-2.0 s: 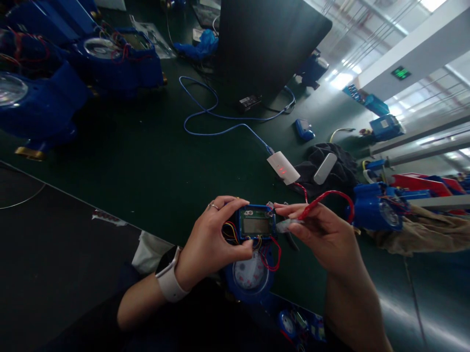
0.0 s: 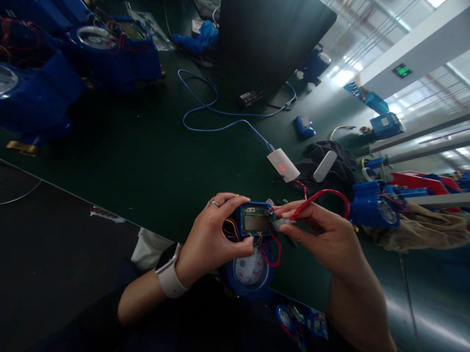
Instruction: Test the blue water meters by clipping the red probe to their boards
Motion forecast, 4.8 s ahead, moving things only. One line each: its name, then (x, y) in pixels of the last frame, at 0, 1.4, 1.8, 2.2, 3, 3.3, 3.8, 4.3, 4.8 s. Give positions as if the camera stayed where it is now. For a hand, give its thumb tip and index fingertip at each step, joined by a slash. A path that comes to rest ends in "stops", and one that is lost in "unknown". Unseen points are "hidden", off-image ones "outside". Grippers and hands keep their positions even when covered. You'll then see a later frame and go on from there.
red test probe with grey clip: (286, 222) (333, 238) (354, 221) (307, 219) (291, 222) stops
left hand: (247, 235)/(251, 202) (298, 242)/(292, 258) (213, 198)/(204, 235) (196, 191)/(198, 194) (249, 242)/(246, 199) (249, 239)/(246, 199) (248, 238)/(246, 201) stops
right hand: (277, 226)/(284, 222) (356, 248)/(348, 232) (372, 223)/(364, 214) (303, 219)/(306, 213) (284, 225)/(285, 217) (281, 224)/(284, 217) (279, 225)/(281, 217) (278, 225)/(279, 217) (282, 225)/(283, 218)

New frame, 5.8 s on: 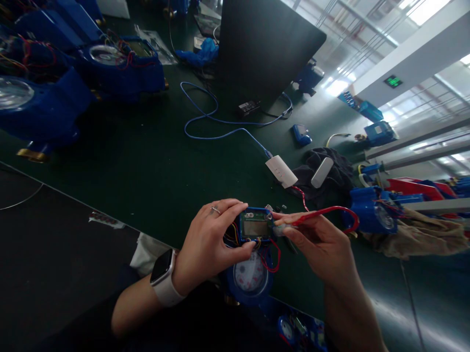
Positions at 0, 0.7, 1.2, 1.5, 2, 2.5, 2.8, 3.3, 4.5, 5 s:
red test probe with grey clip: (286, 227) (286, 228) (286, 228) (286, 228) (286, 227) (286, 226) (288, 223) (290, 219) (297, 217) (290, 222)
blue water meter with LCD board: (250, 256) (249, 256) (249, 256) (250, 256) (249, 256) (250, 257) (250, 253) (246, 237) (249, 252) (250, 255)
left hand: (249, 239)/(248, 207) (249, 239)/(249, 207) (249, 238)/(247, 206) (247, 240)/(247, 206) (248, 239)/(247, 207) (246, 239)/(246, 206) (236, 235)/(242, 205) (229, 228)/(237, 203) (238, 229)/(243, 203) (241, 235)/(243, 207)
right hand: (281, 229)/(281, 223) (281, 230)/(283, 224) (281, 231)/(283, 223) (280, 230)/(284, 223) (281, 231)/(284, 224) (279, 230)/(281, 223) (279, 227)/(277, 223) (281, 225)/(278, 223) (291, 226)/(283, 222) (286, 227)/(280, 223)

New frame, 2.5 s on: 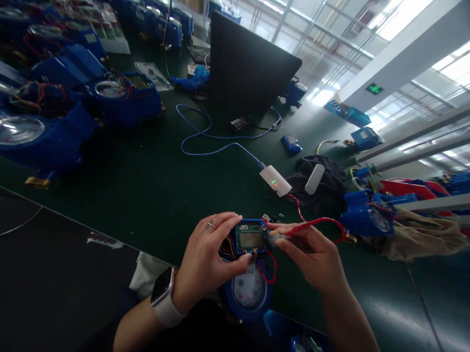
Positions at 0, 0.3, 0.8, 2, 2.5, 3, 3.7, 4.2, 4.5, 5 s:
red test probe with grey clip: (281, 236) (283, 233) (284, 229) (289, 227) (283, 232) (280, 231) (283, 235) (293, 233) (286, 236) (283, 236)
blue water meter with LCD board: (248, 270) (247, 266) (242, 249) (245, 263) (246, 266) stops
left hand: (243, 252)/(242, 219) (234, 248)/(238, 218) (227, 240)/(233, 215) (235, 242)/(239, 216) (238, 247)/(239, 219) stops
right hand: (275, 241)/(276, 234) (274, 237)/(272, 234) (275, 235)/(273, 234) (284, 236)/(277, 232) (279, 237)/(275, 233) (275, 236)/(273, 232) (278, 242)/(275, 235) (291, 235)/(287, 230) (283, 239)/(284, 232) (279, 241)/(279, 234)

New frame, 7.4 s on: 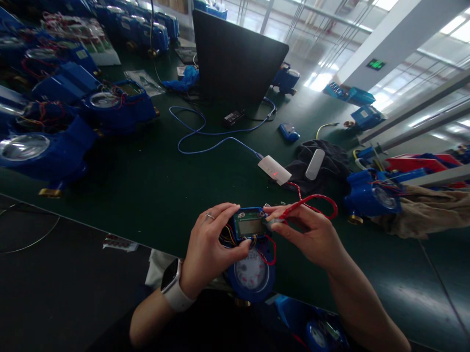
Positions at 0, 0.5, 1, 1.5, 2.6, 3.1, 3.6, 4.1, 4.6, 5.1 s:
red test probe with grey clip: (277, 221) (277, 221) (277, 221) (277, 222) (277, 222) (277, 222) (298, 218) (310, 226) (329, 268) (316, 228)
blue water meter with LCD board: (250, 253) (250, 253) (250, 254) (250, 254) (250, 254) (250, 254) (249, 255) (255, 255) (253, 238) (253, 238)
left hand: (243, 237)/(240, 208) (243, 238)/(240, 209) (244, 238)/(240, 208) (243, 238)/(241, 208) (244, 237)/(240, 208) (243, 237)/(240, 209) (242, 239)/(239, 209) (246, 244)/(237, 207) (298, 276)/(290, 290) (194, 233)/(191, 254)
right hand: (271, 227)/(272, 220) (271, 227)/(272, 220) (271, 226)/(272, 219) (271, 227)/(272, 220) (271, 227)/(272, 220) (272, 227)/(271, 221) (299, 216)/(299, 211) (319, 225)/(313, 219) (334, 276)/(329, 262) (318, 225)/(311, 216)

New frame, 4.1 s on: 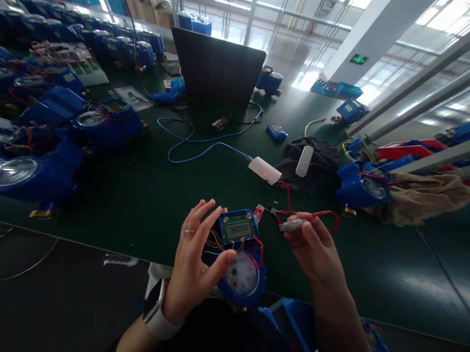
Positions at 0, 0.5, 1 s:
red test probe with grey clip: (296, 224) (310, 265) (307, 225)
blue water meter with LCD board: (241, 258) (238, 242) (238, 242)
left hand: (232, 248)/(223, 212) (281, 276)/(276, 291) (178, 242)/(176, 263)
right hand: (303, 223)/(299, 217) (314, 272)/(308, 259) (308, 222)/(302, 214)

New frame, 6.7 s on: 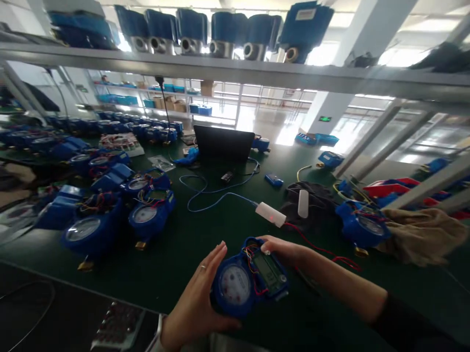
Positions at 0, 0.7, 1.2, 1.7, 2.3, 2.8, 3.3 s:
red-handled cutting pliers: (307, 281) (307, 281) (307, 281) (307, 281) (307, 281) (307, 281) (299, 261)
left hand: (235, 323)/(224, 248) (242, 321)/(218, 274) (229, 269)/(232, 257) (236, 262)/(237, 254) (228, 257)/(232, 260) (230, 266)/(227, 265) (230, 262)/(225, 263)
right hand: (258, 252)/(252, 253) (263, 237)/(256, 224) (254, 266)/(241, 242) (256, 249)/(253, 226) (255, 243)/(252, 222) (290, 251)/(289, 250) (307, 270)/(301, 257)

